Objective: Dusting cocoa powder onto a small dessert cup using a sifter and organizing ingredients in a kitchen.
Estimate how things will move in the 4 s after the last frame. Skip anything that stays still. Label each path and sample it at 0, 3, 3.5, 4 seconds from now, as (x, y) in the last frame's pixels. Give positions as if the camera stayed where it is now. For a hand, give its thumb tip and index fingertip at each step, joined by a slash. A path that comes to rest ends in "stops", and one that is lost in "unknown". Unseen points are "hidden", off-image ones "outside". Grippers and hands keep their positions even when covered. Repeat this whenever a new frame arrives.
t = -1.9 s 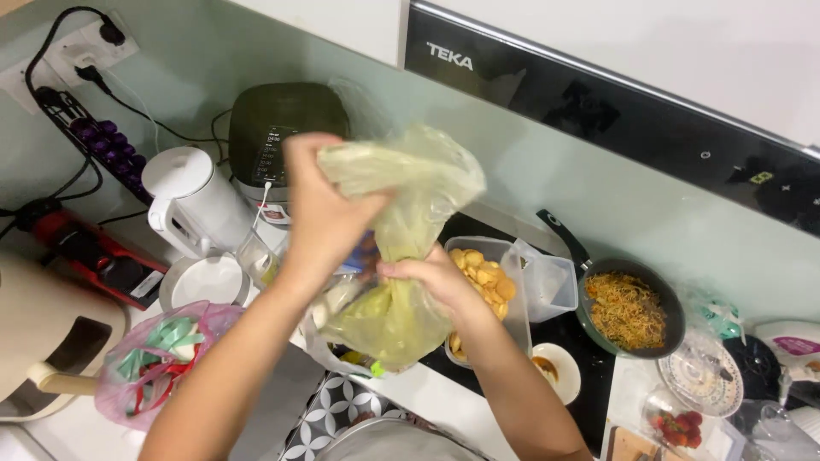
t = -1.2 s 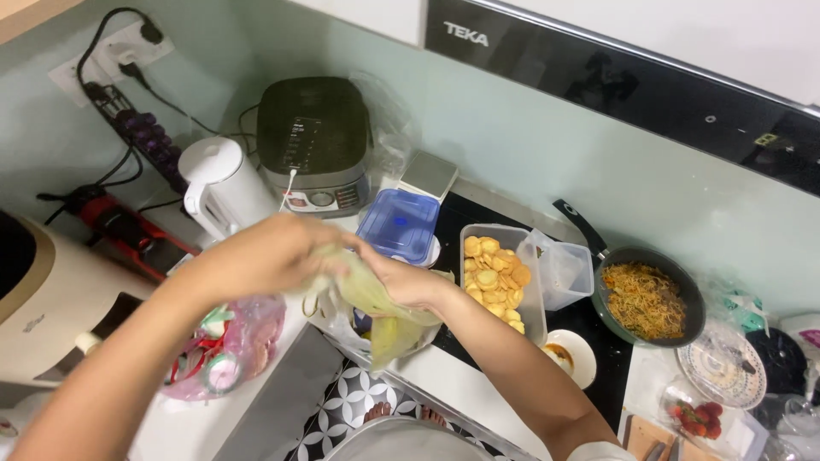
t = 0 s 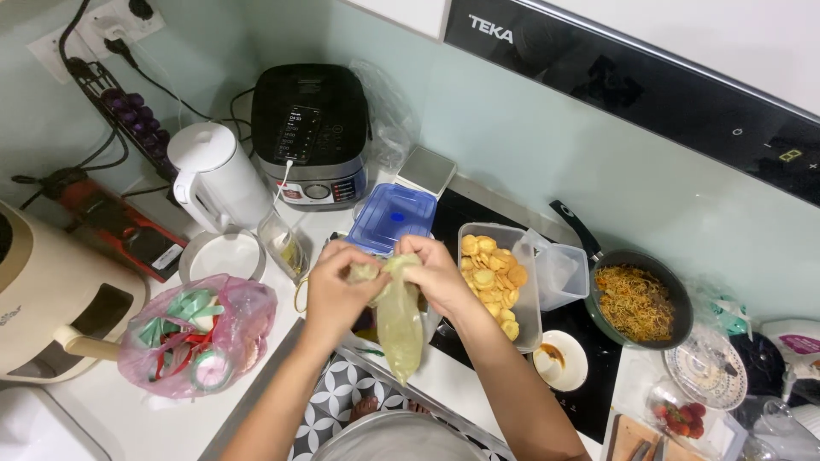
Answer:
yellow-green plastic bag: (397, 314) (384, 364) (394, 331) (396, 297)
white plastic bag with green print: (369, 336) (369, 336) (369, 336) (422, 314)
right hand: (399, 269)/(416, 266) (381, 335)/(385, 335) (406, 278)/(413, 262) (441, 282)/(436, 283)

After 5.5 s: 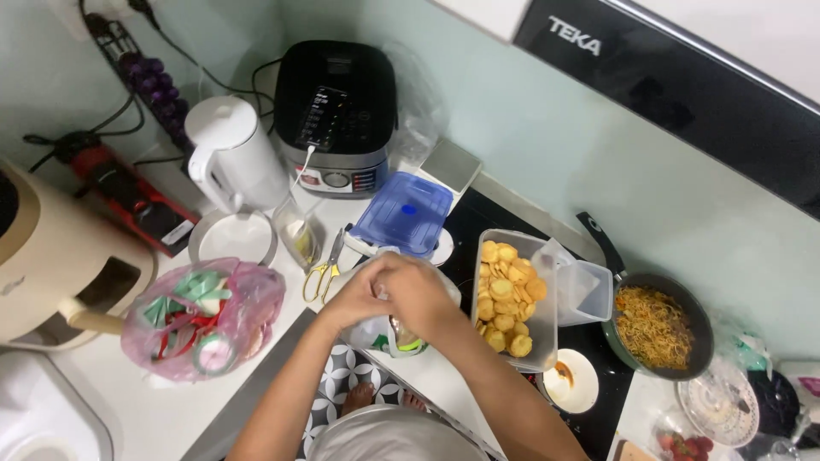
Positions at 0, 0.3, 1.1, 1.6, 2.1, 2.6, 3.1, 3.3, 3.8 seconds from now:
left hand: (398, 302)/(403, 273) (399, 291)/(407, 289) (393, 285)/(387, 285) (386, 296)/(391, 281) (370, 319)/(377, 308) (380, 302)/(390, 289) (385, 287)/(384, 282) (387, 280)/(377, 280) (381, 294)/(377, 294)
right hand: (395, 299)/(387, 285) (386, 284)/(395, 269) (399, 290)/(404, 283) (396, 282)/(401, 281) (406, 275)/(413, 275) (398, 307)/(395, 299) (389, 294)/(389, 282) (390, 293)/(395, 287) (385, 286)/(384, 281)

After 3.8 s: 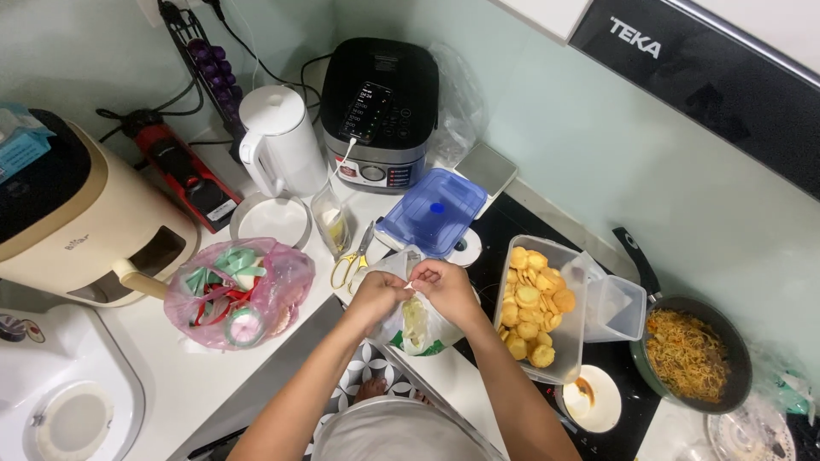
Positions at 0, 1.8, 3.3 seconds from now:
blue plastic lid: (434, 211) (442, 212) (510, 323)
clear container of biscuits: (541, 307) (541, 307) (495, 339)
right hand: (413, 284)/(412, 280) (457, 262)/(458, 259) (518, 361)/(526, 371)

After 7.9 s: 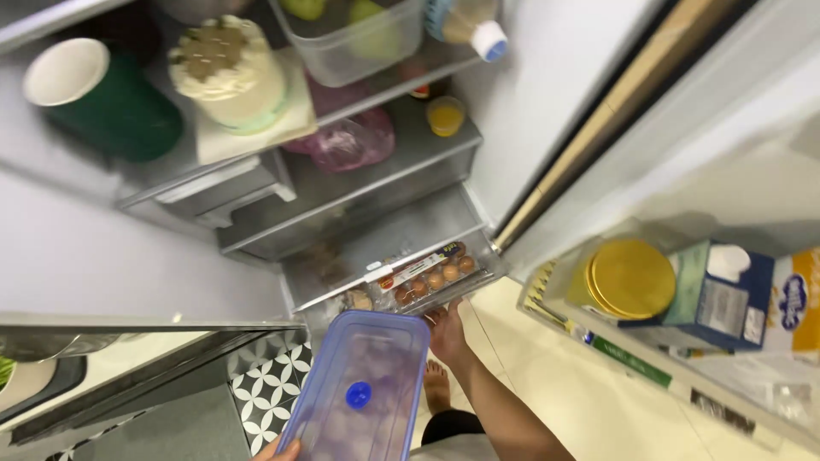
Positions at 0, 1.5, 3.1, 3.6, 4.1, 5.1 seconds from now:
clear fridge drawer: (397, 282) (373, 254) (391, 243) hidden hidden hidden
left hand: (297, 460)/(304, 438) (379, 297)/(363, 277) (533, 263)/(528, 252) unknown
right hand: (461, 298)/(425, 301) (428, 298)/(426, 300) unknown

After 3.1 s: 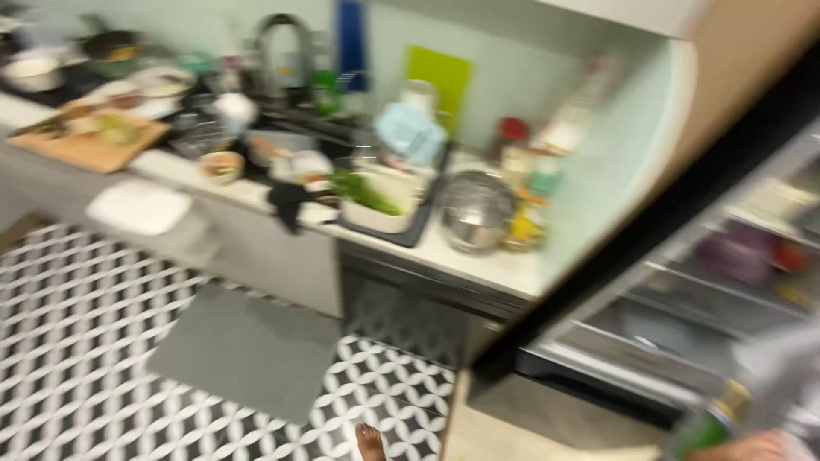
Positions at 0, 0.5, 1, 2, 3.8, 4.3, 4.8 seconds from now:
green-topped dessert cup: (115, 127) (115, 127) (115, 127) (156, 112) hidden hidden hidden
white tissue: hidden hidden hidden hidden hidden (587, 128) (535, 111)
soft tissue pack: (577, 109) (577, 109) (577, 109) (577, 109) (577, 109) (577, 109) (583, 82)

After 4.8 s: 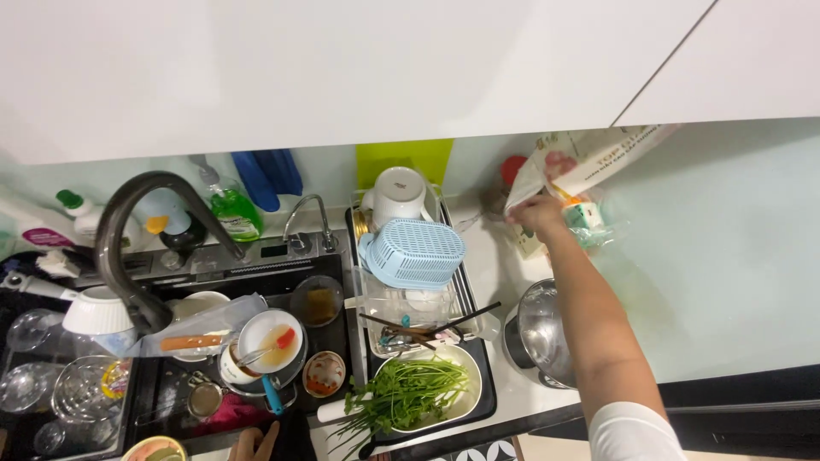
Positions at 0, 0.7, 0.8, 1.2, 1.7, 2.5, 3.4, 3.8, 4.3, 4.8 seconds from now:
white tissue: (525, 186) outside outside outside outside outside outside outside outside outside
left hand: (273, 437)/(274, 417) outside outside outside outside outside outside outside outside outside
right hand: (519, 212)/(517, 209) outside outside outside outside outside outside outside outside outside

